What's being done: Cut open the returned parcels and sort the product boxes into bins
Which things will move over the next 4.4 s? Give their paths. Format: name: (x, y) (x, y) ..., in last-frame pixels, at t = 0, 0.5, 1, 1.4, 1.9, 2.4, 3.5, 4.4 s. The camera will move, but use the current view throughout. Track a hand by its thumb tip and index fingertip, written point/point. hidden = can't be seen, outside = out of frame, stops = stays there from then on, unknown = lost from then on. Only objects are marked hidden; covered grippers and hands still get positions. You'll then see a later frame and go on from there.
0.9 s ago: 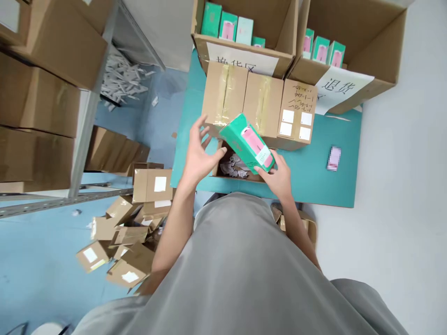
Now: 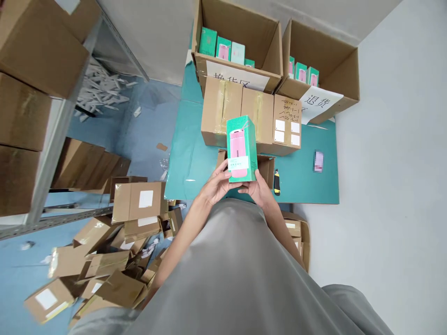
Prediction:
green and pink product box: (241, 150) (219, 151) (210, 158) (200, 155) (208, 157) (213, 153) (213, 159) (215, 164)
left hand: (234, 173)/(236, 158) (223, 181)/(209, 152) (200, 182)/(203, 172) (201, 183)/(191, 167) (199, 178)/(199, 169) (214, 180)/(200, 165) (202, 179)/(206, 170) (205, 182)/(206, 172)
right hand: (255, 168)/(239, 172) (214, 177)/(226, 164) (215, 175)/(222, 170) (194, 177)/(215, 159) (208, 169)/(222, 162) (208, 167)/(221, 159) (214, 170)/(226, 162) (215, 171)/(229, 164)

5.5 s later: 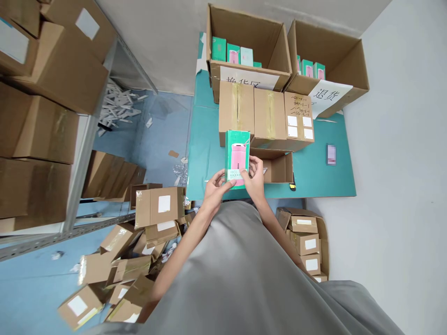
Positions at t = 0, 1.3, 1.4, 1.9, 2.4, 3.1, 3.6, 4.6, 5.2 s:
green and pink product box: (237, 158) (245, 156) (244, 158) (237, 157) (242, 160) (246, 163) (248, 164) (251, 160) (255, 157)
left hand: (236, 180)/(228, 170) (241, 180)/(231, 168) (239, 178)/(233, 169) (238, 178)/(229, 171) (236, 180)/(234, 175) (241, 185)/(234, 176) (243, 184)/(235, 173) (246, 185)/(236, 174) (246, 181)/(238, 170)
right hand: (240, 167)/(249, 158) (243, 168)/(254, 157) (246, 168)/(256, 158) (241, 168)/(252, 157) (246, 169)/(253, 163) (247, 171)/(257, 159) (252, 172)/(260, 160) (256, 168)/(263, 158) (260, 161)/(270, 145)

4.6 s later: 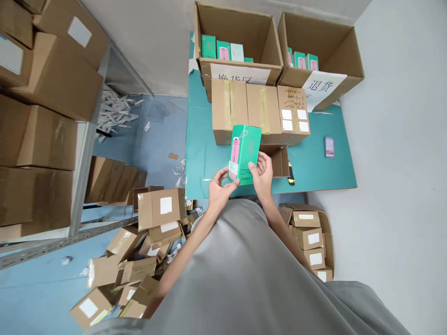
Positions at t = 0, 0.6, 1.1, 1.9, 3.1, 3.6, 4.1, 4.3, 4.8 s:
green and pink product box: (244, 154) (248, 151) (253, 150) (253, 162) (301, 117) (299, 133) (263, 143) (223, 159) (239, 136)
left hand: (240, 180)/(231, 169) (240, 176)/(233, 165) (239, 177)/(230, 160) unknown
right hand: (249, 162)/(257, 152) (252, 155)/(262, 138) (278, 140)/(278, 134) (255, 192)/(257, 182) (304, 121)/(293, 135) (309, 129)/(299, 132) (278, 135)/(276, 130) (238, 145)/(236, 136) (237, 160)/(242, 140)

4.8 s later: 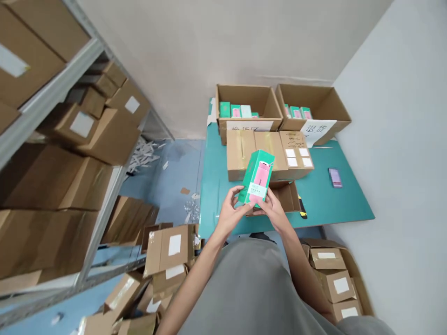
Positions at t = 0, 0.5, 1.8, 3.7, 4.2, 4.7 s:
green and pink product box: (256, 179) (317, 157) (310, 115) hidden hidden hidden
open cardboard parcel with paper filling: (276, 198) (276, 198) (276, 198) (228, 238) outside hidden
left hand: (255, 203)/(244, 189) (306, 160)/(296, 163) (311, 123)/(311, 124) (198, 266)/(203, 262) unknown
right hand: (257, 200)/(258, 181) (323, 171)/(314, 162) (311, 120)/(309, 122) unknown

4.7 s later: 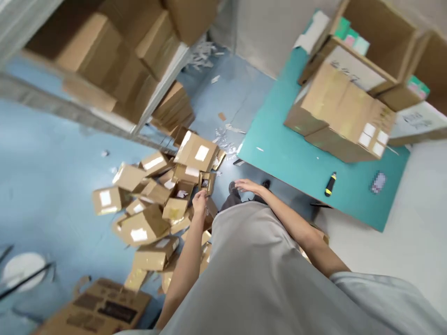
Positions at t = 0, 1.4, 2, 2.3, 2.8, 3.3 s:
cardboard parcel with white labels and handwriting: (372, 132) (371, 133) (366, 145) (371, 144) (378, 134) (389, 141)
left hand: (206, 189)/(205, 192) (347, 153)/(344, 140) (339, 158)/(335, 152) (346, 144)/(342, 139) (362, 153)/(360, 145) (369, 150)/(364, 140)
right hand: (233, 186)/(234, 184) (366, 152)/(360, 153) (351, 172)/(346, 172) (377, 164)/(368, 161) (370, 153)/(360, 153) unknown

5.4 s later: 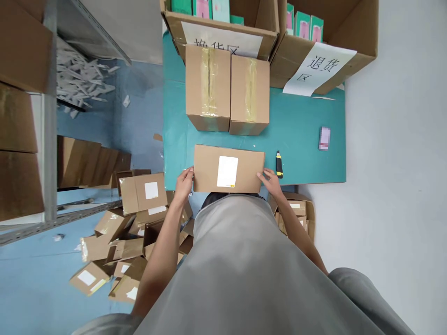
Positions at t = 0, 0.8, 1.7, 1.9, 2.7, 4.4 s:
cardboard parcel with white labels and handwriting: (228, 169) (228, 160) (228, 157) (228, 159) (230, 164) (228, 170)
right hand: (257, 172)/(256, 169) (255, 182)/(255, 184) (258, 173)/(257, 167) (250, 174)/(250, 168) (261, 167)/(258, 171) unknown

